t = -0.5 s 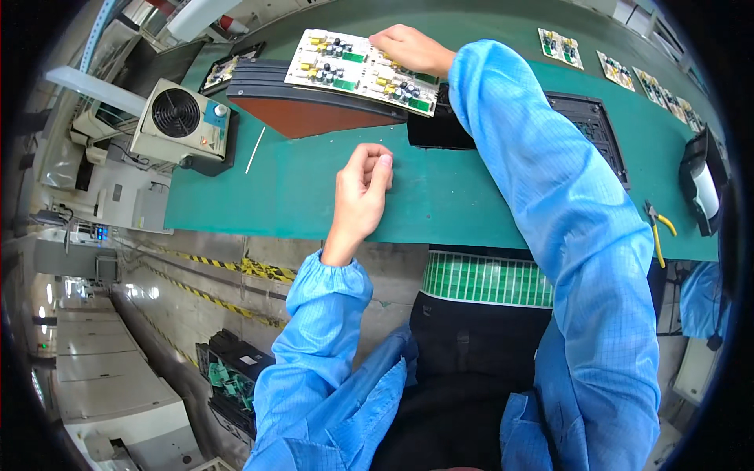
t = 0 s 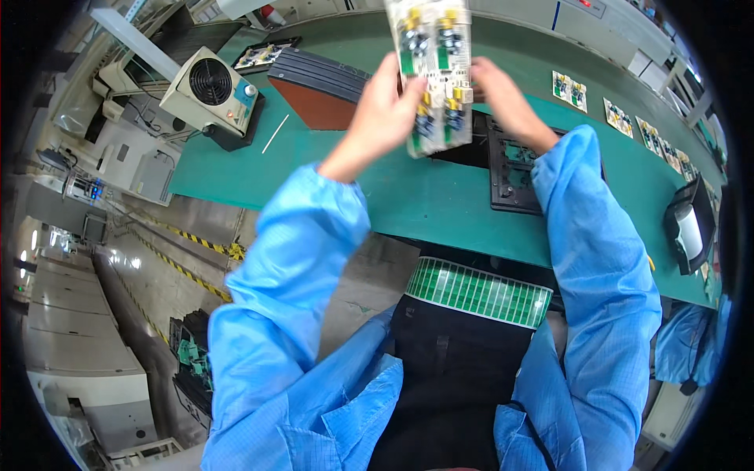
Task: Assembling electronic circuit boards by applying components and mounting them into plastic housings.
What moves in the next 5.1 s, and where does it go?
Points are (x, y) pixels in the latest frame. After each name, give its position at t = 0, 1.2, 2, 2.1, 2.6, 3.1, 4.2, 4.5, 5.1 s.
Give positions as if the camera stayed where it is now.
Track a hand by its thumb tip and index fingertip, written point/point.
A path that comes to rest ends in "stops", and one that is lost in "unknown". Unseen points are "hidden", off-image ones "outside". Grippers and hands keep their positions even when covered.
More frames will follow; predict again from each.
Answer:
white circuit board half-panel: (441, 113) (352, 80) (457, 99) (469, 90) (485, 76) (472, 67) (467, 63) stops
white circuit board half-panel: (430, 38) (403, 92) (516, 111) (530, 102) (536, 85) (526, 85) stops
black tray with circuit board panel: (264, 55) (264, 55) (264, 55) (264, 55) (264, 55) (264, 55) (267, 60) (265, 64) (350, 58)
left hand: (422, 79)/(417, 62) (391, 55)/(377, 50) (498, 61)/(466, 77) (498, 49)/(471, 76) (480, 54)/(475, 66) (462, 48)/(451, 57) (295, 70)/(273, 60) (294, 75)/(278, 62) (328, 76)/(321, 72)
right hand: (471, 65)/(455, 69) (412, 74)/(423, 76) (511, 74)/(505, 79) (526, 65)/(521, 78) (538, 75)/(539, 82) (532, 86)/(550, 74) (636, 244)/(627, 249) (626, 241)/(619, 247) (620, 235)/(614, 240)

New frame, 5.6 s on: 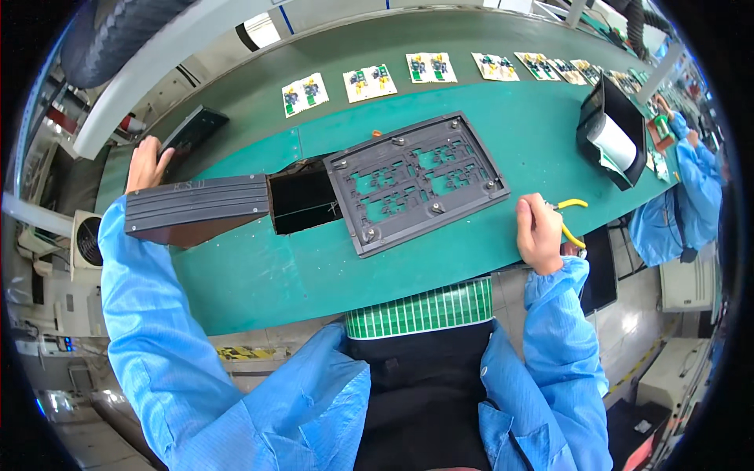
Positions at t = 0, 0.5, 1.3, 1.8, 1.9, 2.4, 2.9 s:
black tray with circuit board panel: (191, 135) (236, 102) (418, 185) (418, 197) (414, 201) (415, 200) (417, 207)
left hand: (166, 150)/(156, 149) (207, 105)/(182, 99) (406, 222)/(388, 204) (336, 219)/(330, 223) (330, 232)/(324, 232) (365, 194)/(366, 180) (367, 194)/(361, 186)
right hand: (519, 201)/(519, 208) (520, 198)/(520, 203) (513, 182)/(513, 170) (498, 204)/(506, 189) (498, 205)/(505, 190) (518, 194)/(507, 191) (528, 192)/(509, 193)

